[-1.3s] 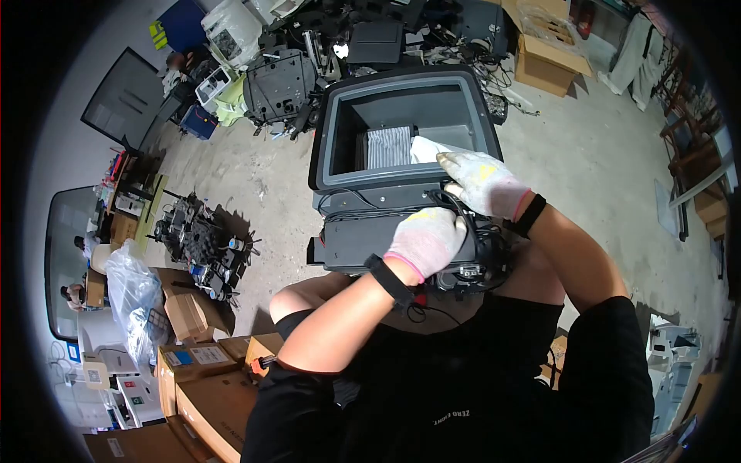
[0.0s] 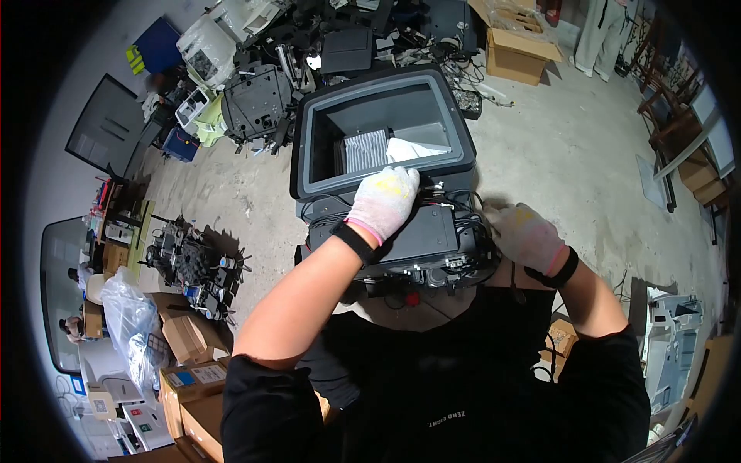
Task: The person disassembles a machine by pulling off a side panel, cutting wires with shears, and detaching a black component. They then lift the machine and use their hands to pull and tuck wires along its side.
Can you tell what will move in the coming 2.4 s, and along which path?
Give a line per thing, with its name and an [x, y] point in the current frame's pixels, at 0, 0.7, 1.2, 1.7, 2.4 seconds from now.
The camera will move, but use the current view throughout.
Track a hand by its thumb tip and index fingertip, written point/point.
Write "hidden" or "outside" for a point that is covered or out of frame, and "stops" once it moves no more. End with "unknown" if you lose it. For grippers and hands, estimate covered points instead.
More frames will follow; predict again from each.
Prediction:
black wire bundle: [446, 194] [442, 188] [395, 179] [375, 192] [394, 190]
left hand: [417, 191]/[406, 183] [414, 183]/[410, 177] [376, 191]/[378, 181] [375, 185]/[375, 179] [390, 191]/[386, 187]
right hand: [497, 230]/[490, 213] [472, 190]/[469, 178] [414, 187]/[411, 174] [377, 209]/[387, 206] [404, 189]/[407, 185]

